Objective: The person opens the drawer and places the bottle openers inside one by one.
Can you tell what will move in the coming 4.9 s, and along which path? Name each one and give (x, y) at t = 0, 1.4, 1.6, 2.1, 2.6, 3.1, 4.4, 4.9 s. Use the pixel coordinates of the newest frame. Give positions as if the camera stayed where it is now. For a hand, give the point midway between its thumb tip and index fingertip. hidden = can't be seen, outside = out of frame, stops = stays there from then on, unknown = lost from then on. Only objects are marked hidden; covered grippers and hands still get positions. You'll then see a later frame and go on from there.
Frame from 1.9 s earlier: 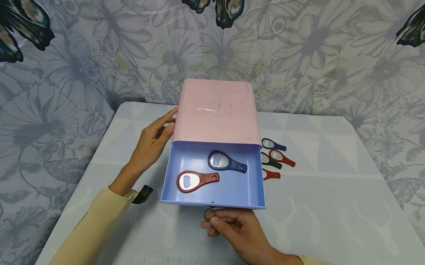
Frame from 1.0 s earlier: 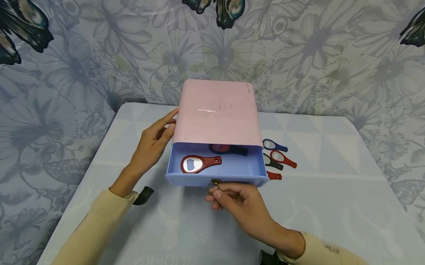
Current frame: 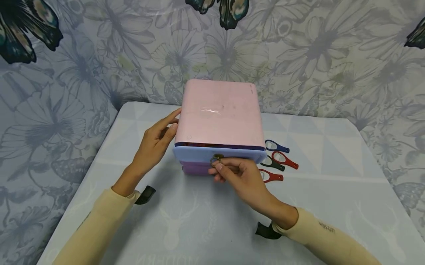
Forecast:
purple plastic drawer: (211, 168) (211, 168) (211, 168) (211, 168) (211, 168) (219, 166) (217, 175) (217, 181)
left hand: (176, 117) (177, 122) (176, 121) (176, 121) (180, 123) stops
right hand: (213, 167) (214, 176) (214, 178) (217, 177) (218, 176) (215, 176) (213, 199) (213, 213)

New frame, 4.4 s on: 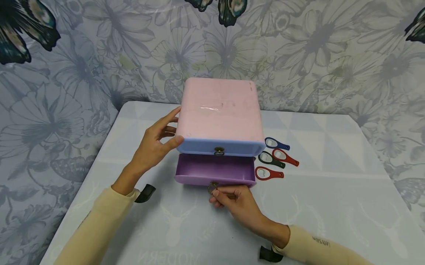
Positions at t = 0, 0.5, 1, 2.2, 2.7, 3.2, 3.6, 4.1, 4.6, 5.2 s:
purple plastic drawer: (215, 170) (215, 177) (215, 183) stops
right hand: (212, 196) (211, 210) (212, 223) (231, 231) (254, 221) (274, 180) (284, 158) (286, 146) stops

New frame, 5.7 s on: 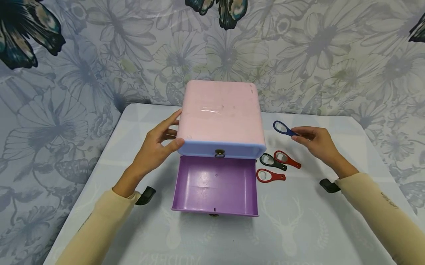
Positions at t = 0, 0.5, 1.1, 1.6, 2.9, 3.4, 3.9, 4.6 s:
blue bottle opener: (285, 130) (281, 122) (274, 123) (255, 147) (202, 188) (196, 185) (195, 186) (196, 190)
right hand: (293, 134) (293, 129) (287, 131) (271, 152) (215, 192) (206, 187) (204, 189) (207, 193)

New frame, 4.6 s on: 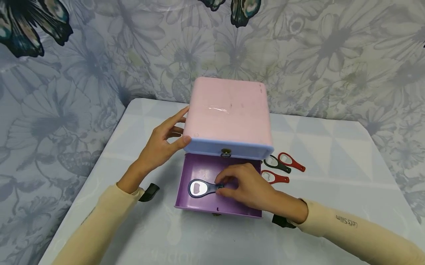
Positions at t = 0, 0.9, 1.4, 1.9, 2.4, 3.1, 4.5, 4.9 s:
right hand: (215, 191) (265, 174) (284, 156) (293, 155) (301, 159) (298, 165) stops

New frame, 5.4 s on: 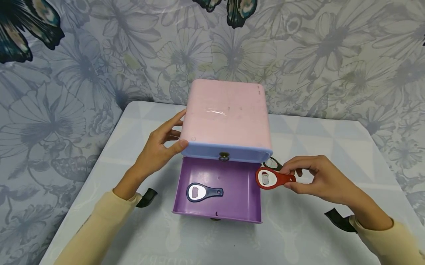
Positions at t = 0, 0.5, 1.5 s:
red bottle opener: (274, 178) (249, 184) hidden
right hand: (285, 183) (259, 189) unknown

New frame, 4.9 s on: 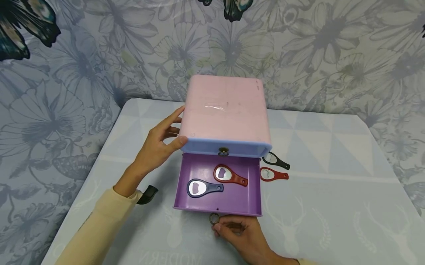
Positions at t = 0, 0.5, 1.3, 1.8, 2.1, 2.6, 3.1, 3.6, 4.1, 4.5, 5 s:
purple plastic drawer: (219, 185) (219, 177) (221, 164) (221, 161) stops
blue bottle opener: (204, 188) (205, 177) hidden hidden hidden hidden hidden hidden hidden hidden hidden
red bottle opener: (230, 175) (230, 165) hidden hidden hidden hidden hidden hidden hidden hidden hidden
left hand: (185, 121) (185, 121) (185, 121) (185, 120) (185, 120) (186, 120) (185, 120) (189, 133) stops
right hand: (215, 229) (216, 213) (220, 185) (220, 175) (220, 174) (221, 179) (223, 181) (222, 178) (220, 179) (221, 180) (221, 191)

